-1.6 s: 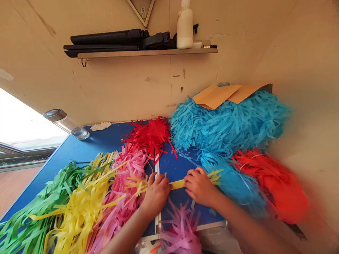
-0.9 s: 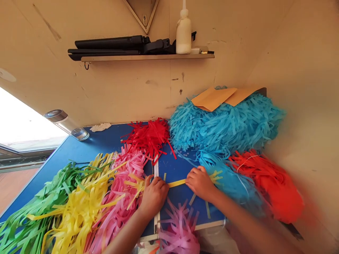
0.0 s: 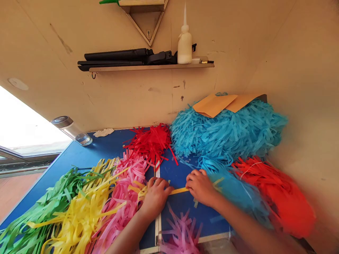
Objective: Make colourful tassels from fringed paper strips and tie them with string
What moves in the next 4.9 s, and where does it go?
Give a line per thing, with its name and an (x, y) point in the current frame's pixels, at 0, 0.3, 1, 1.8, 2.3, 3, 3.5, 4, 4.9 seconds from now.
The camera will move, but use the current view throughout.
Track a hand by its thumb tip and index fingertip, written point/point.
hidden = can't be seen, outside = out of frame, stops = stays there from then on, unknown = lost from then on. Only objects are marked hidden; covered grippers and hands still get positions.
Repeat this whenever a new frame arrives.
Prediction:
yellow fringed paper tassel: (179, 190) (178, 190) (180, 192) (180, 192) (179, 192) (195, 208) (172, 222) (162, 221) (176, 232)
left hand: (170, 191)/(172, 190) (173, 194)/(174, 195) (170, 195)/(174, 194) (167, 192)/(167, 195) (176, 195)/(179, 194) (173, 197)/(180, 197) (169, 207)/(173, 200) (154, 195)/(156, 196) (176, 202)/(178, 204)
right hand: (190, 188)/(188, 190) (184, 187)/(184, 191) (188, 189)/(188, 192) (193, 187)/(194, 190) (184, 189)/(186, 192) (178, 196)/(180, 205) (170, 201)/(172, 197) (196, 162)/(191, 163) (181, 197)/(182, 195)

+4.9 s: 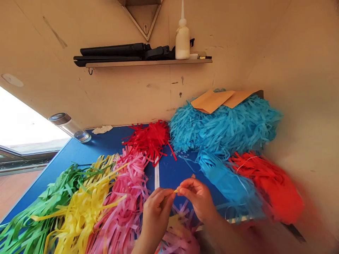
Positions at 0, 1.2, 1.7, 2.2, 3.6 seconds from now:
yellow fringed paper tassel: (174, 220) (174, 201) (180, 203) (186, 206) (176, 222)
white string: (237, 171) (237, 171) (239, 164) (239, 160) (186, 190)
left hand: (174, 193)/(176, 196) (185, 199)/(184, 201) unknown
right hand: (179, 189)/(180, 187) (185, 199)/(183, 203) (247, 155)/(248, 160) (237, 162)/(231, 167) (183, 197)/(181, 202)

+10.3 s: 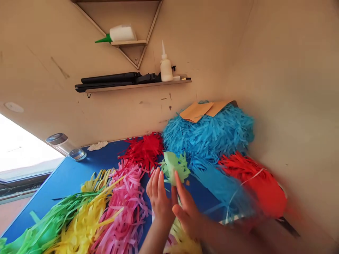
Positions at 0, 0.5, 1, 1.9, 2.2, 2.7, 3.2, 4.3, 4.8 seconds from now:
green fringed paper tassel: (174, 167) (145, 184) (177, 187) (176, 187) (178, 188) (178, 189) (180, 186) (177, 187) (177, 186)
left hand: (171, 188)/(165, 176) (129, 193)/(135, 174) (163, 202)/(171, 190) (166, 208)/(168, 189) (170, 187)/(170, 191) (170, 186)/(167, 190) (173, 195)/(176, 193) (167, 188)/(166, 193) (166, 186)/(168, 186)
right hand: (176, 210)/(178, 176) (132, 203)/(126, 194) (192, 185)/(189, 178) (187, 191)/(185, 193) (185, 184)/(186, 188) (185, 183)/(187, 186) (186, 193)/(186, 192) (186, 183)/(189, 186) (185, 182)/(185, 180)

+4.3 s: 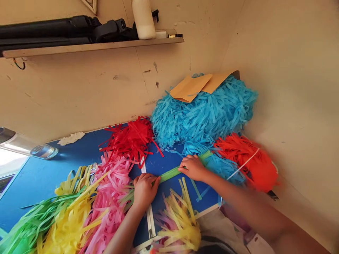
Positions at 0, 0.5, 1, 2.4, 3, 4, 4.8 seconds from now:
left hand: (159, 177)/(159, 182) (158, 175)/(160, 174) (163, 178)/(164, 179) (163, 180)/(166, 180) (160, 182)/(164, 181) (159, 182)/(159, 183) (163, 181)/(168, 180)
right hand: (179, 169)/(182, 171) (178, 169)/(178, 166) (174, 171)/(176, 172) (173, 172)/(175, 173) (174, 172)/(175, 174) (176, 173)/(178, 173) (171, 175)/(172, 176)

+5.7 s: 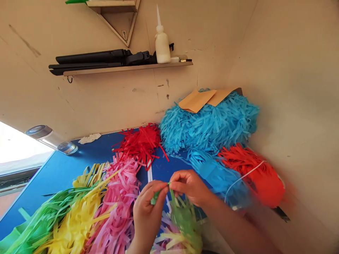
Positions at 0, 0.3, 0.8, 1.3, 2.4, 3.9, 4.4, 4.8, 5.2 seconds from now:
green fringed paper tassel: (181, 208) (175, 214) (170, 205) (156, 206) (169, 214) (176, 206) (180, 204) (180, 202) (184, 202)
left hand: (165, 188)/(167, 186) (166, 195)/(168, 192) (164, 197)/(168, 198) (145, 187)/(147, 188) (165, 189)/(166, 194) (180, 203)/(179, 197) (180, 200)/(184, 199) (184, 200)/(187, 200) (186, 200)/(186, 200)
right hand: (167, 187)/(171, 187) (167, 189)/(168, 189) (169, 193)/(168, 192) (179, 154)/(178, 156) (183, 155)/(181, 156) (180, 197)/(179, 195) (185, 195)/(184, 192) (189, 196)/(188, 194) (189, 195)/(188, 194)

